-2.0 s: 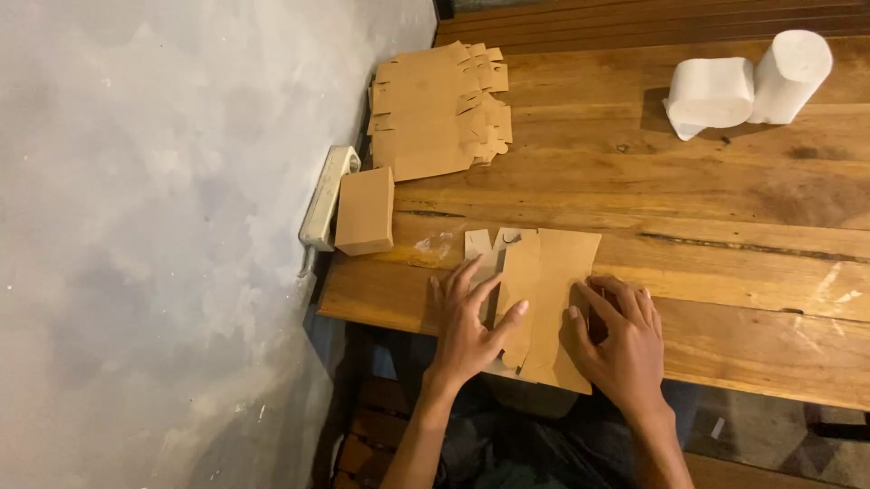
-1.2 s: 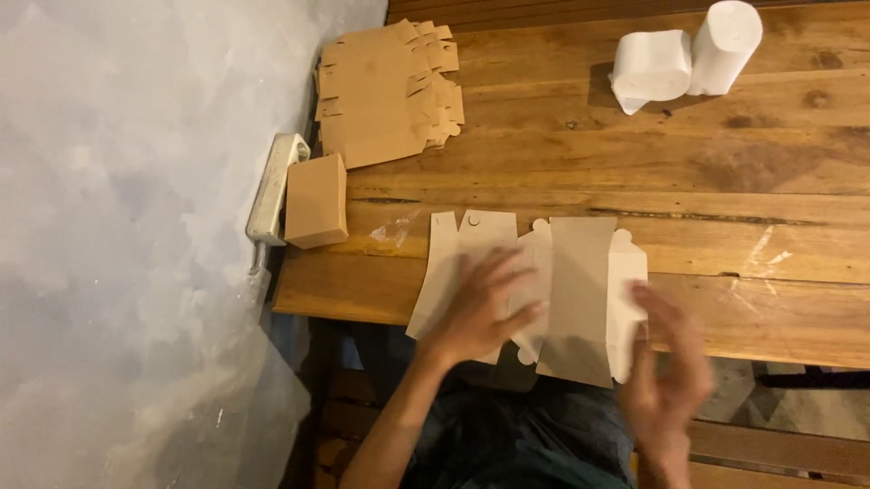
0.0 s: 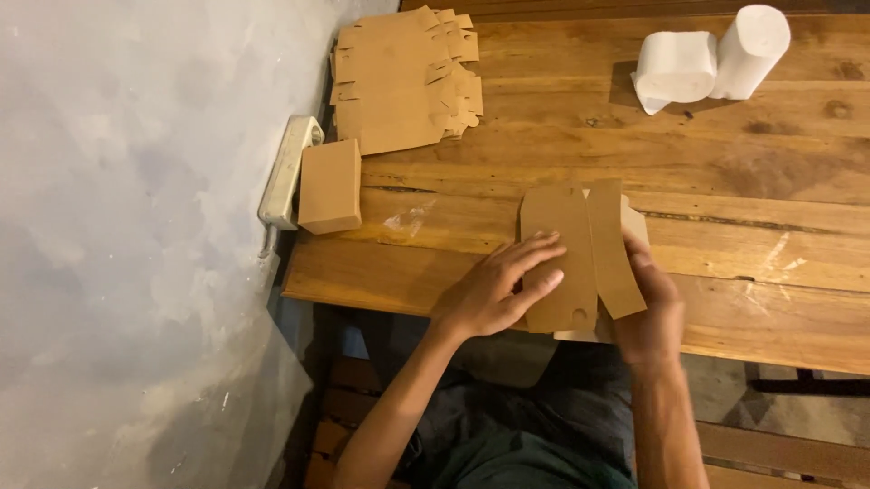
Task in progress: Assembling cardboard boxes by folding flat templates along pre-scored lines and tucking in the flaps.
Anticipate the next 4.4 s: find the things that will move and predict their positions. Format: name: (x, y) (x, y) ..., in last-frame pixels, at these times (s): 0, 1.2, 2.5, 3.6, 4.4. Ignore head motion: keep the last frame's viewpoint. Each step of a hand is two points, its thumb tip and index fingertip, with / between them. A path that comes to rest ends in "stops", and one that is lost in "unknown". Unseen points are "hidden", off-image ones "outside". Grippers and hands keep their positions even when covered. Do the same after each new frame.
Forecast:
left hand: (560, 283)/(569, 248) (538, 245)/(527, 185) (535, 271)/(514, 189) (536, 201)/(503, 155) (529, 276)/(506, 187)
right hand: (636, 255)/(613, 225) (572, 288)/(573, 253) (569, 287)/(571, 254) (566, 284)/(570, 252) (568, 296)/(569, 261)

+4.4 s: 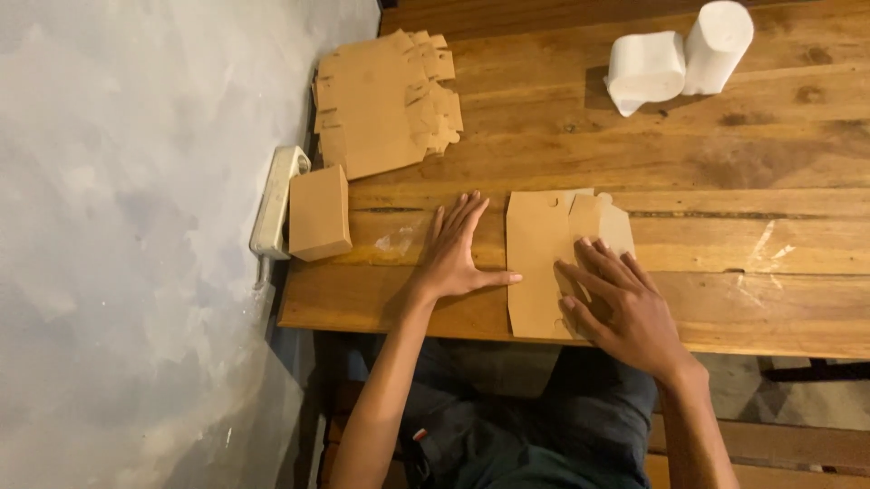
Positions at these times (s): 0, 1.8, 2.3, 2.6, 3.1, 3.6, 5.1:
brown cardboard box template: (564, 264) (563, 263) (563, 263) (563, 263) (563, 263) (583, 283) (565, 277)
left hand: (518, 287)/(488, 201) (506, 254)/(508, 227) (517, 286)/(509, 221) (517, 279)/(508, 224) (513, 272)/(510, 228) (570, 283)/(544, 222) (509, 320)/(502, 316)

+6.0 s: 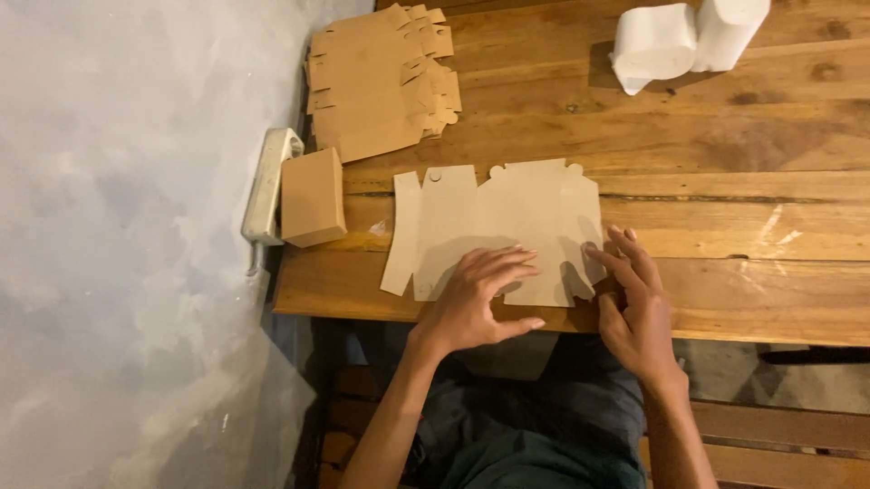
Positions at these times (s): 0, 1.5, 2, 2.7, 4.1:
brown cardboard box template: (495, 232) (485, 220) (479, 218) (480, 216) (494, 231)
left hand: (542, 324)/(542, 273) (523, 224)/(527, 222) (524, 230)/(530, 226) (530, 231)/(536, 228) (548, 299)/(556, 292)
right hand: (613, 299)/(585, 252) (574, 244)/(561, 229) (554, 237)/(553, 229) (551, 247)/(562, 244) (608, 184)/(568, 210)

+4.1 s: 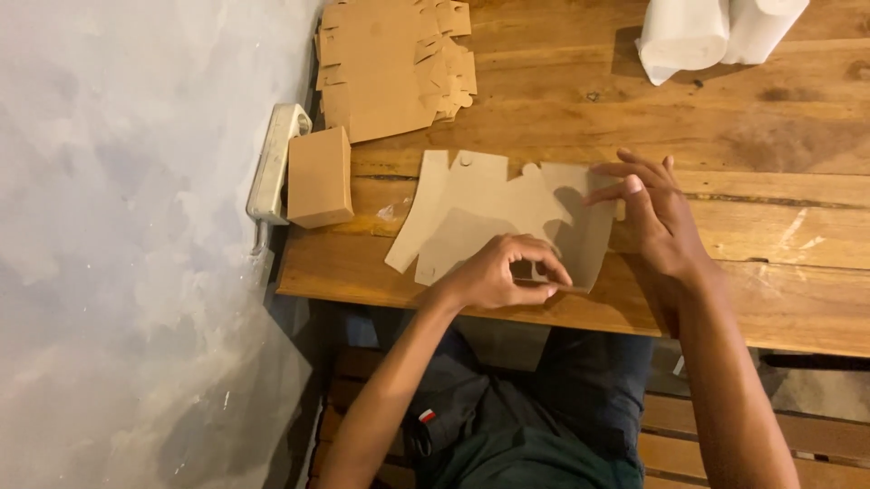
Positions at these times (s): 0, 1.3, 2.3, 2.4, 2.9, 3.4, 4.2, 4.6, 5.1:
brown cardboard box template: (506, 220) (520, 209) (519, 216) (519, 217) (518, 222) (514, 221) (549, 211) (577, 184) (566, 198)
left hand: (558, 294)/(567, 287) (565, 267)/(571, 255) (545, 262)/(538, 251) (546, 265)/(539, 252) (556, 268)/(548, 257) (557, 260)/(539, 283) (522, 308)/(509, 309) (489, 207)/(500, 208) (497, 215)/(553, 227)
right hand: (630, 177)/(585, 202) (651, 219)/(658, 176) (563, 276)/(569, 275) (566, 270)/(571, 269) (573, 263)/(580, 265) (579, 261)/(575, 257) (698, 200)/(633, 191) (644, 234)/(639, 209) (615, 246)/(622, 224)

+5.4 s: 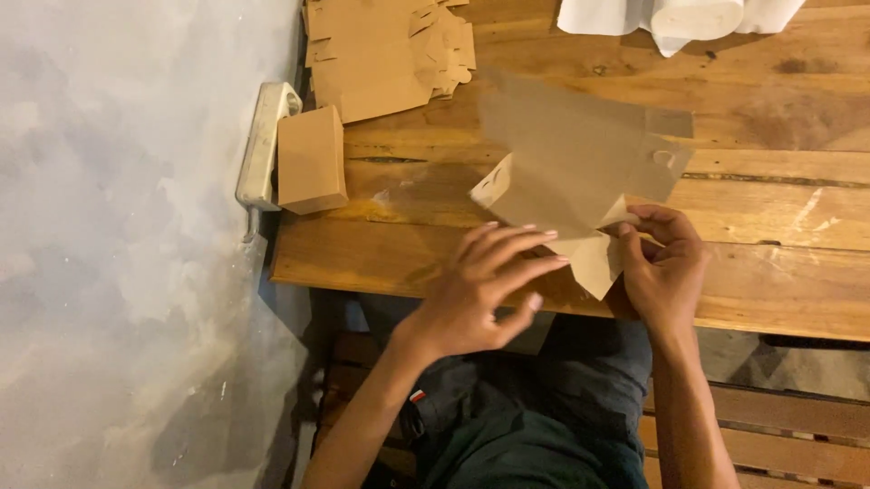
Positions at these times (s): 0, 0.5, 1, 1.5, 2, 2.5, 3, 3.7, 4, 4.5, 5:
brown cardboard box template: (578, 177) (584, 170) (558, 169) (531, 170) (541, 167) (547, 155) (545, 164) (546, 163) (630, 147) (614, 126) (604, 121)
left hand: (532, 296)/(568, 263) (523, 250)/(524, 242) (529, 228)/(523, 226) (514, 235)/(500, 229) (536, 240)/(526, 231) (549, 225)/(539, 211) (546, 241)/(510, 241) (547, 234)/(529, 227) (534, 235)/(540, 225) (540, 212)/(543, 198) (526, 210)/(534, 185)
right hand: (629, 228)/(637, 207) (622, 247)/(605, 226) (545, 281)/(531, 270) (553, 229)/(553, 232) (576, 216)/(573, 215) (580, 209)/(568, 212) (571, 213)/(562, 220) (575, 213)/(572, 212) (624, 197)/(650, 156) (572, 187)/(564, 197) (566, 183)/(558, 201)

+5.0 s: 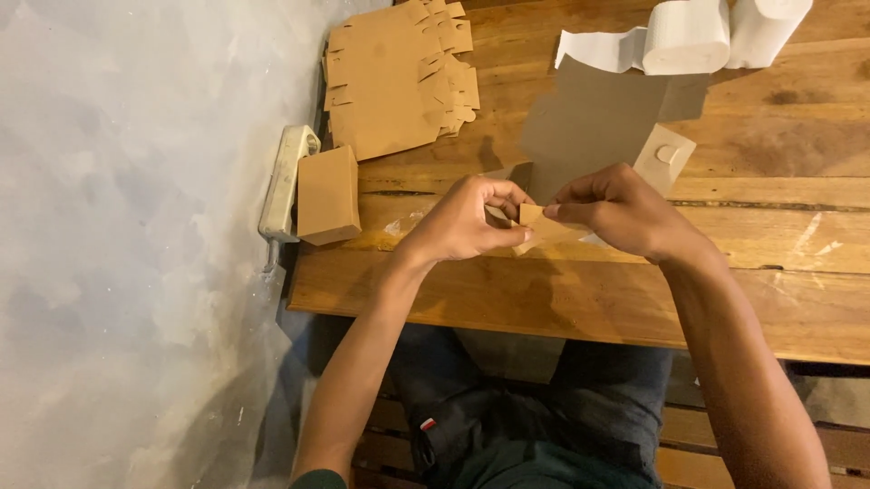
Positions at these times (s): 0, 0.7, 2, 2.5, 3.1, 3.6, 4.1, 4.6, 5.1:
brown cardboard box template: (595, 152) (593, 149) (568, 111) (528, 148) (538, 136) (543, 140) (550, 145) (531, 152) (519, 149)
left hand: (525, 236)/(533, 213) (528, 234)/(531, 191) (535, 188)/(526, 166) (542, 192)/(547, 169) (552, 184)/(547, 171) (545, 178)/(538, 163) (542, 176)/(535, 160) (537, 176)/(533, 159) (543, 185)/(538, 166)
right hand: (563, 210)/(557, 227) (553, 213)/(536, 219) (575, 127)/(602, 87) (583, 151)/(564, 141) (562, 164)/(567, 169) (567, 156)/(574, 157) (571, 162)/(583, 168) (561, 166)/(569, 173) (584, 152)/(580, 179)

